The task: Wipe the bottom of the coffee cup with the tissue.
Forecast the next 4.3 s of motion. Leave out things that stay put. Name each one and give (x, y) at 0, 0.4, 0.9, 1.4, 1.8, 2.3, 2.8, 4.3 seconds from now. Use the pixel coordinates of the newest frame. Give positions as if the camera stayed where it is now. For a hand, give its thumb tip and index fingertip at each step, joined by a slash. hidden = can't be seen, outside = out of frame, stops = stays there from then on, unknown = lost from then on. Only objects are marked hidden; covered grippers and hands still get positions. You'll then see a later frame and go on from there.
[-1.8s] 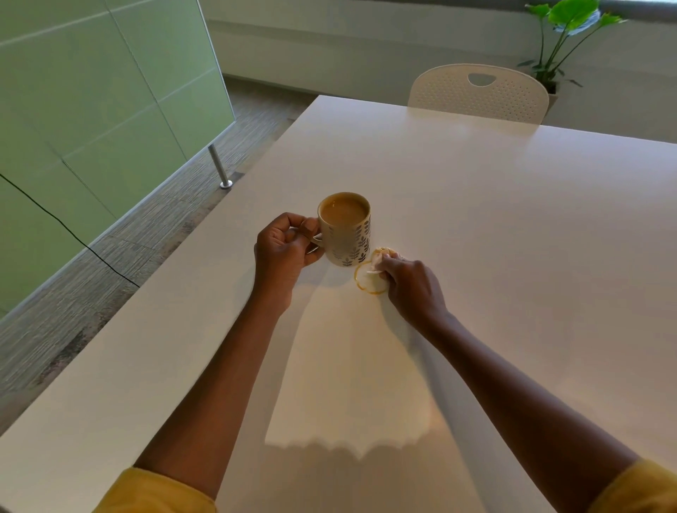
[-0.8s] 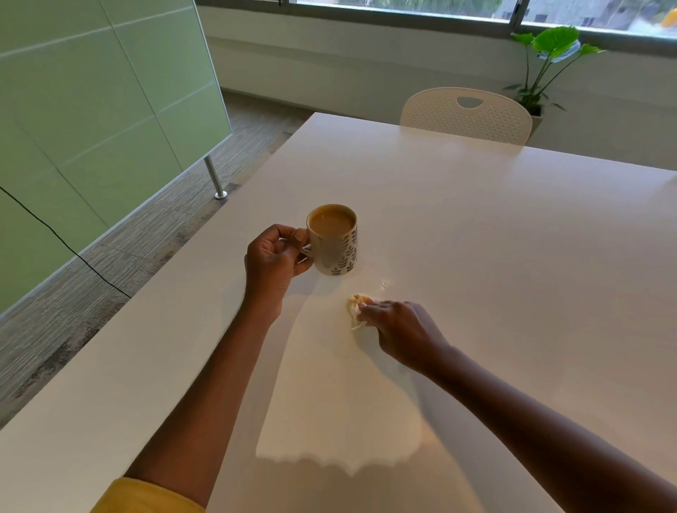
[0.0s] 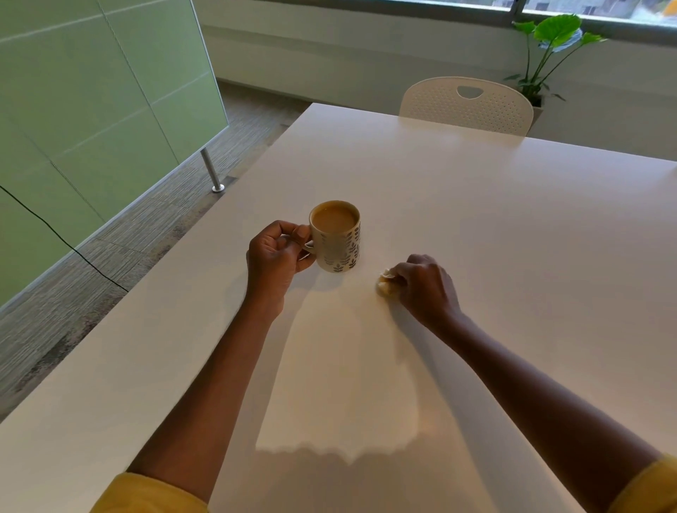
white coffee mug with black leaf pattern: (335, 237) (337, 235) (336, 236) (336, 238) (337, 240) (339, 238) (343, 240) (360, 242)
crumpled coffee-stained tissue: (387, 282) (384, 285) (371, 278) (382, 281) (365, 255) (367, 342) (396, 266) (413, 288)
left hand: (302, 235)/(305, 238) (303, 233)/(305, 236) (302, 233)/(304, 237) (303, 234)/(305, 237) (302, 234)/(304, 238) (306, 234)/(310, 238) (310, 239)/(313, 241) (321, 236)/(323, 241)
right hand: (401, 279)/(394, 276) (399, 288)/(387, 282) (384, 276)/(372, 273) (394, 287)/(386, 281) (377, 256)/(367, 250) (379, 337)/(362, 333) (412, 269)/(402, 263) (411, 298)/(406, 287)

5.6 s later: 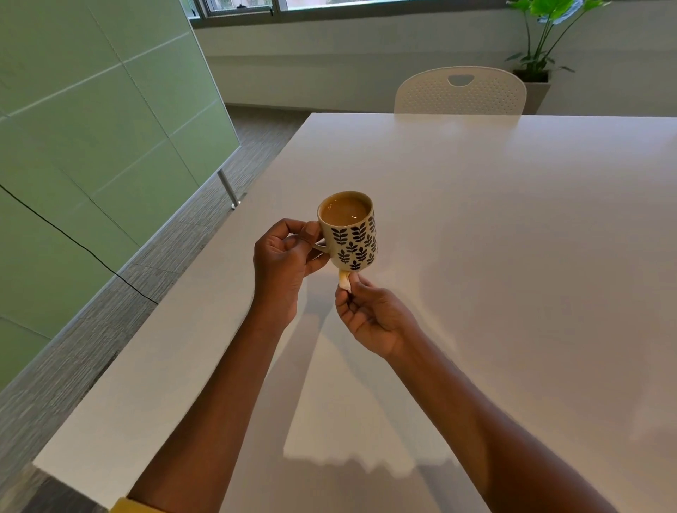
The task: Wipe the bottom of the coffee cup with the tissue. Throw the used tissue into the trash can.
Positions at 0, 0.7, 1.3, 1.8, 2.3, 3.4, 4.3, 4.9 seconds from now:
white coffee mug with black leaf pattern: (348, 231) (357, 234) (361, 236) (351, 235) (358, 241) (358, 251) (374, 265) (374, 268)
crumpled coffee-stained tissue: (345, 279) (389, 264) (367, 276) (348, 285) (392, 269) (407, 281) (422, 285) (423, 288)
left hand: (312, 231)/(314, 232) (323, 235)/(324, 237) (323, 237)/(325, 239) (316, 239)/(319, 239) (323, 244)/(326, 243) (326, 253)/(327, 254) (346, 268)/(347, 269) (347, 268)/(348, 270)
right hand: (346, 283)/(341, 273) (384, 273)/(374, 267) (362, 262)/(360, 250) (350, 291)/(343, 282) (385, 276)/(377, 269) (404, 290)/(397, 284) (423, 294)/(415, 288) (424, 297)/(415, 291)

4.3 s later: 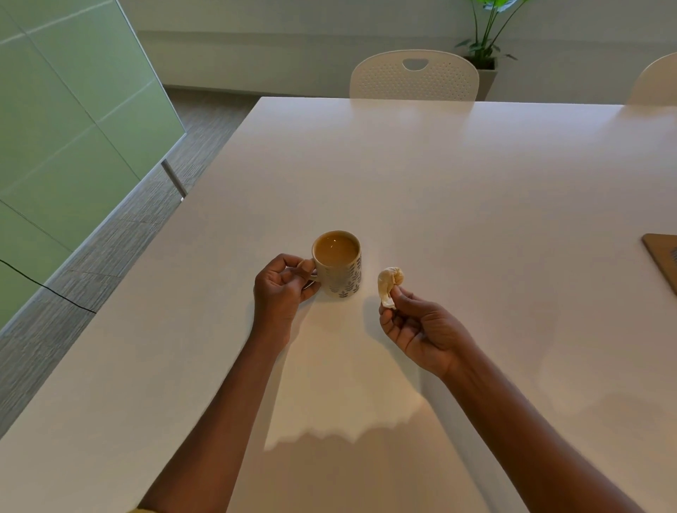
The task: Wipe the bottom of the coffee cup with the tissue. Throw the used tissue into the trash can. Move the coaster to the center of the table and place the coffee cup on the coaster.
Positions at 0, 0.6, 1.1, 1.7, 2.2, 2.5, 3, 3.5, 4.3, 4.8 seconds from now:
crumpled coffee-stained tissue: (389, 285) (390, 288) (390, 293) (223, 383) outside outside outside outside hidden hidden
left hand: (307, 270)/(308, 271) (308, 270)/(310, 272) (300, 287)/(292, 282) (188, 412)/(208, 393) outside outside outside outside outside outside
right hand: (390, 295)/(382, 288) (391, 298)/(382, 291) (392, 309)/(384, 297) (228, 397)/(210, 392) outside outside outside outside/(28, 512) outside outside

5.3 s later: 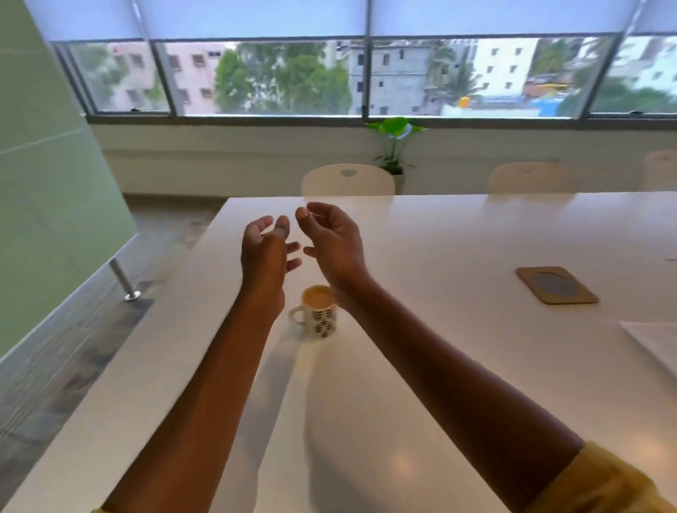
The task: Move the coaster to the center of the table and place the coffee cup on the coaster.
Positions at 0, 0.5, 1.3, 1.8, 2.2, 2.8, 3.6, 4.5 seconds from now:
square wooden coaster with mesh center: (556, 285) (556, 285) (546, 287) (542, 289) (489, 278) (415, 318) (411, 338) (412, 333)
left hand: (283, 223)/(275, 218) (505, 233)/(500, 242) (540, 271)/(544, 279) (522, 283)/(527, 280) (468, 287)/(464, 278) (386, 328)/(382, 319) (381, 349)/(386, 344) (382, 338)/(385, 338)
right hand: (303, 210)/(308, 208) (554, 219)/(553, 220) (558, 282)/(579, 283) (566, 286)/(575, 290) (516, 272)/(525, 272) (436, 311)/(446, 309) (430, 334)/(442, 333) (430, 330)/(441, 326)

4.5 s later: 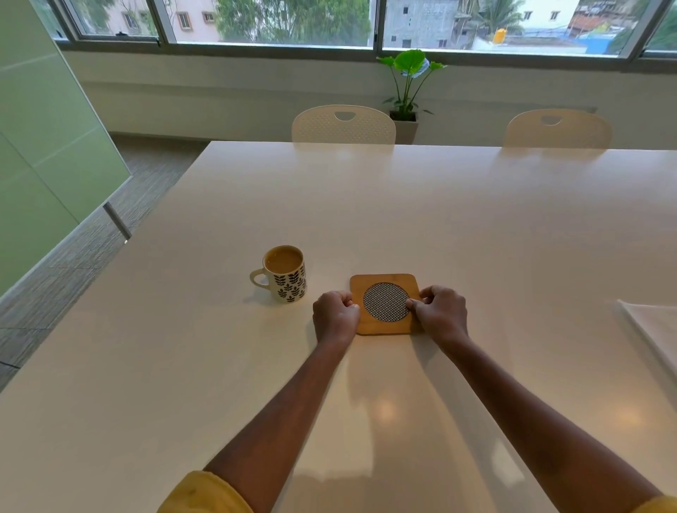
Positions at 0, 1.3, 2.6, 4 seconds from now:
white coffee mug with black leaf pattern: (286, 274) (287, 272) (335, 259) (390, 285)
left hand: (352, 307)/(356, 307) (253, 276)/(245, 258) (308, 255)/(306, 250) (367, 282)/(363, 275)
right hand: (407, 301)/(421, 297) (290, 296)/(301, 248) (322, 274)/(337, 235) (382, 302)/(397, 260)

